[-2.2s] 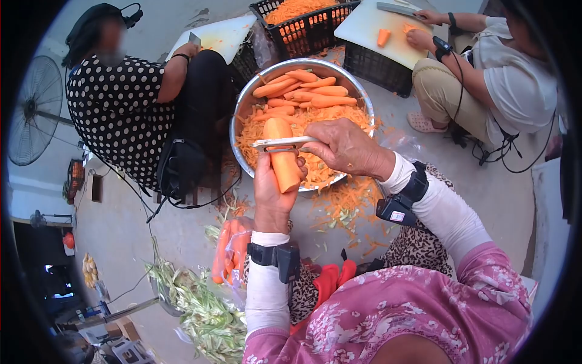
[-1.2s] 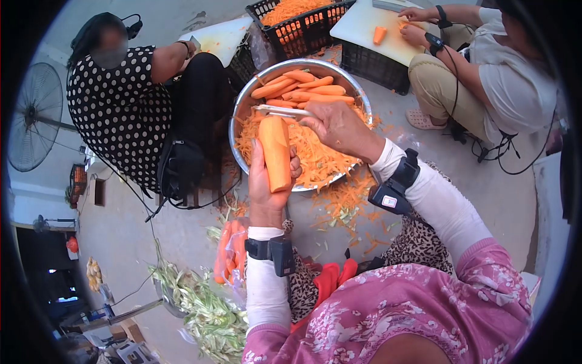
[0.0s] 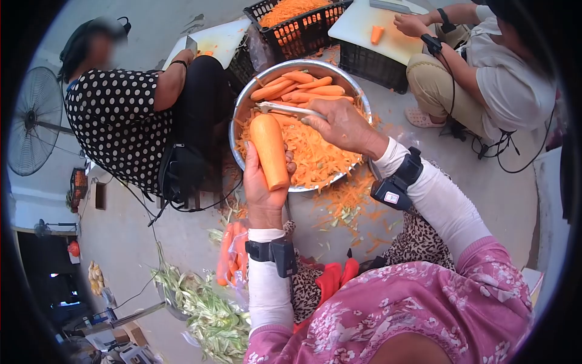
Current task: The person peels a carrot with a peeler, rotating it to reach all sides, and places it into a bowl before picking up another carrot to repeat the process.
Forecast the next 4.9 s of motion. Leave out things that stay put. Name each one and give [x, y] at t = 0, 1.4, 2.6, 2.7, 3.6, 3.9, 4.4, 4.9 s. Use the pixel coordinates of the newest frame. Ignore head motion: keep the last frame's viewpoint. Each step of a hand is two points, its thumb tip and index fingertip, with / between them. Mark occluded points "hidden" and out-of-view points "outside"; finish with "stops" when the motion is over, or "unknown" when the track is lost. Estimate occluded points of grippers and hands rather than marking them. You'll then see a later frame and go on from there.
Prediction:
large carrot: [269, 151] [281, 150] [267, 158] [266, 156] [278, 156] [274, 151] [271, 152] [270, 156]
white-handled peeler: [291, 109] [302, 106] [278, 151] [276, 155] [291, 117] [301, 119] [294, 113] [272, 129]
left hand: [244, 143]/[273, 135] [255, 140]/[289, 135] [237, 148]/[264, 137] [238, 147]/[264, 139] [254, 147]/[280, 140] [251, 144]/[278, 136] [247, 143]/[273, 139] [247, 144]/[270, 139]
right hand: [308, 118]/[314, 114] [318, 116]/[322, 116] [302, 157]/[303, 151] [302, 159]/[303, 153] [319, 129]/[318, 129] [328, 118]/[325, 117] [312, 118]/[314, 118] [294, 137]/[301, 134]

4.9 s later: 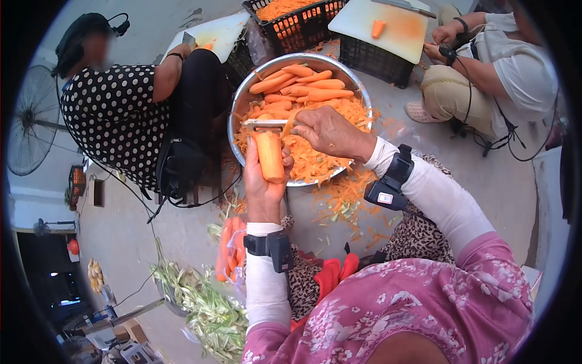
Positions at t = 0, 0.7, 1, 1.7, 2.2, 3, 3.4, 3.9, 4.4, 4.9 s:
white-handled peeler: [271, 123] [293, 106] [274, 133] [281, 113] [291, 112] [295, 109] [272, 137] [289, 103] [265, 141] [276, 108]
left hand: [246, 138]/[269, 133] [248, 138]/[269, 133] [250, 139]/[271, 133] [238, 140]/[264, 132] [247, 139]/[275, 131] [246, 136]/[280, 128] [239, 140]/[265, 133] [240, 138]/[269, 130] [238, 140]/[263, 132] [235, 136]/[266, 126]
right hand: [293, 130]/[301, 128] [310, 111]/[312, 110] [297, 138]/[305, 137] [302, 120]/[305, 118] [302, 115]/[308, 112] [309, 113]/[316, 115] [295, 140]/[294, 133] [305, 111]/[312, 112] [291, 147]/[294, 142] [297, 117]/[301, 113]

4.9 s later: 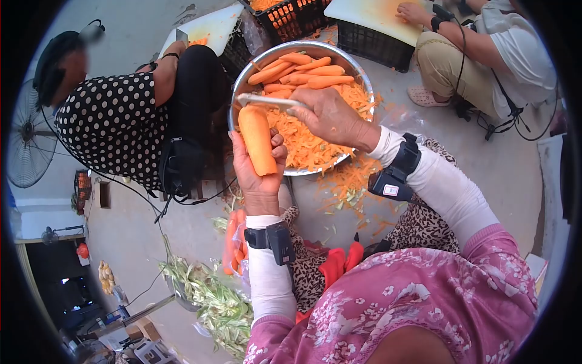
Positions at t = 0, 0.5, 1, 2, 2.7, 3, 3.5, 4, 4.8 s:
large carrot: [258, 140] [268, 142] [269, 143] [256, 148] [264, 149] stops
white-handled peeler: [271, 101] [288, 91] [281, 95] [282, 104] [290, 93] [271, 137] [283, 98] [281, 107] [284, 105]
left hand: [232, 132]/[263, 119] [240, 131]/[274, 117] [243, 132]/[272, 123] [230, 138]/[261, 125] [238, 139]/[267, 125] [241, 140]/[266, 128] [235, 139]/[268, 126] [241, 139]/[270, 128] [242, 137]/[271, 129]
right hand: [293, 109]/[298, 104] [308, 97]/[311, 96] [303, 108]/[301, 103] [299, 115]/[305, 112] [308, 105]/[315, 103] [296, 141]/[301, 134] [302, 110]/[305, 104] [302, 115]/[307, 109] [306, 112]/[311, 108]

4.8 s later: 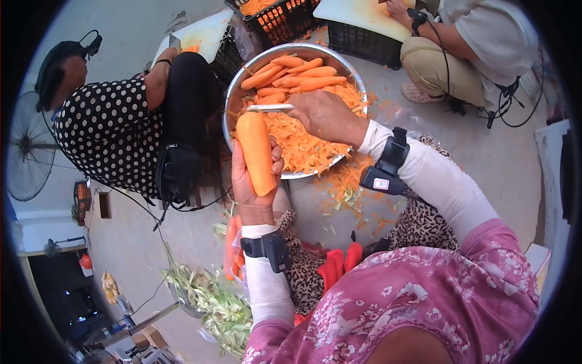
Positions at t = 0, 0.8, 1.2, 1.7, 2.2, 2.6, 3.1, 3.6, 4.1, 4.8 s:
white-handled peeler: [273, 107] [269, 111] [261, 118] [282, 84] [282, 103] [264, 131] [281, 90] [269, 97] [274, 100] [277, 106]
left hand: [232, 142]/[261, 132] [232, 146]/[261, 134] [227, 142]/[256, 129] [235, 139]/[268, 128] [242, 139]/[270, 128] [232, 140]/[256, 127] [237, 139]/[265, 128] [251, 128]/[242, 122] [229, 144]/[255, 132] [233, 141]/[265, 129]
right hand: [295, 113]/[300, 109] [295, 117]/[296, 111] [285, 122]/[290, 117] [299, 95]/[303, 91] [299, 106]/[302, 100] [289, 135]/[292, 128] [300, 100]/[303, 99] [292, 108]/[292, 102] [289, 107]/[292, 103] [297, 111]/[302, 107]

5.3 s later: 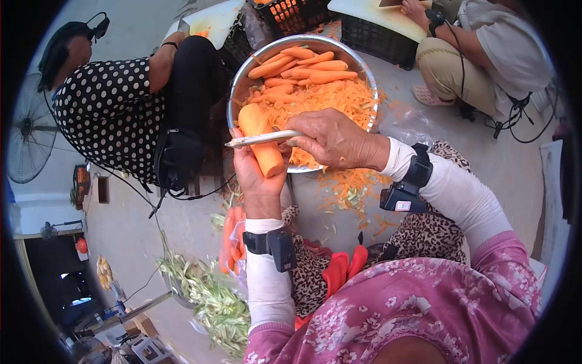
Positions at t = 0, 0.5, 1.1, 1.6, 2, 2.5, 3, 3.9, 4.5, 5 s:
large carrot: [261, 142] [264, 141] [261, 144] [254, 139] [257, 141] [254, 138] [266, 134] [283, 117] [268, 129] [273, 136]
white-handled peeler: [265, 138] [278, 97] [265, 134] [289, 72] [263, 127] [271, 88] [283, 87] [313, 71] [274, 104] [297, 77]
left hand: [229, 131]/[259, 119] [237, 127]/[270, 118] [233, 132]/[264, 121] [224, 127]/[258, 115] [230, 129]/[257, 117] [224, 127]/[257, 114] [237, 121]/[271, 110] [255, 101]/[289, 95] [242, 116]/[272, 105] [245, 118]/[281, 106]
right hand: [296, 142]/[289, 132] [304, 103]/[308, 97] [296, 139]/[293, 131] [307, 84]/[311, 83] [296, 131]/[301, 126] [296, 100]/[298, 94] [304, 92]/[302, 85] [333, 81]/[338, 81] [307, 111]/[306, 102] [319, 87]/[324, 86]

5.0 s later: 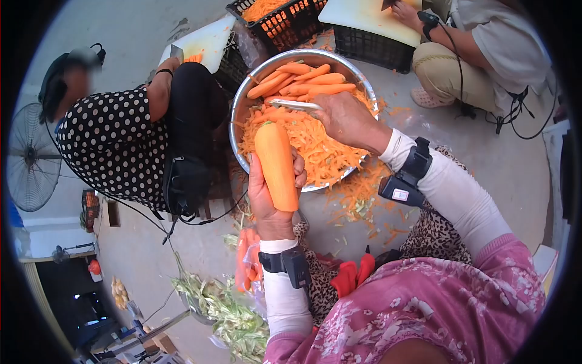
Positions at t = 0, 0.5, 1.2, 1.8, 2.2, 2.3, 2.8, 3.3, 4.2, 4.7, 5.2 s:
large carrot: [276, 167] [270, 164] [275, 162] [268, 165] [267, 166] [261, 169] [260, 169] [263, 165] [265, 166] [268, 165] [270, 165]
white-handled peeler: [295, 105] [274, 154] [284, 120] [269, 161] [289, 105] [287, 104] [264, 135] [271, 126] [270, 160] [285, 108] [268, 129]
left hand: [248, 153]/[281, 138] [241, 156]/[265, 142] [246, 150]/[277, 138] [238, 156]/[267, 144] [237, 156]/[269, 141] [230, 160]/[262, 142] [232, 157]/[260, 140] [233, 156]/[263, 141] [238, 156]/[258, 143] [241, 157]/[267, 140] [241, 152]/[270, 139]
right hand: [316, 112]/[322, 111] [306, 159]/[307, 149] [310, 128]/[311, 122] [299, 164]/[299, 154] [308, 114]/[315, 111] [305, 114]/[312, 111] [292, 141]/[295, 133] [301, 127]/[306, 125] [302, 159]/[303, 152] [309, 117]/[312, 113] [296, 135]/[301, 130]

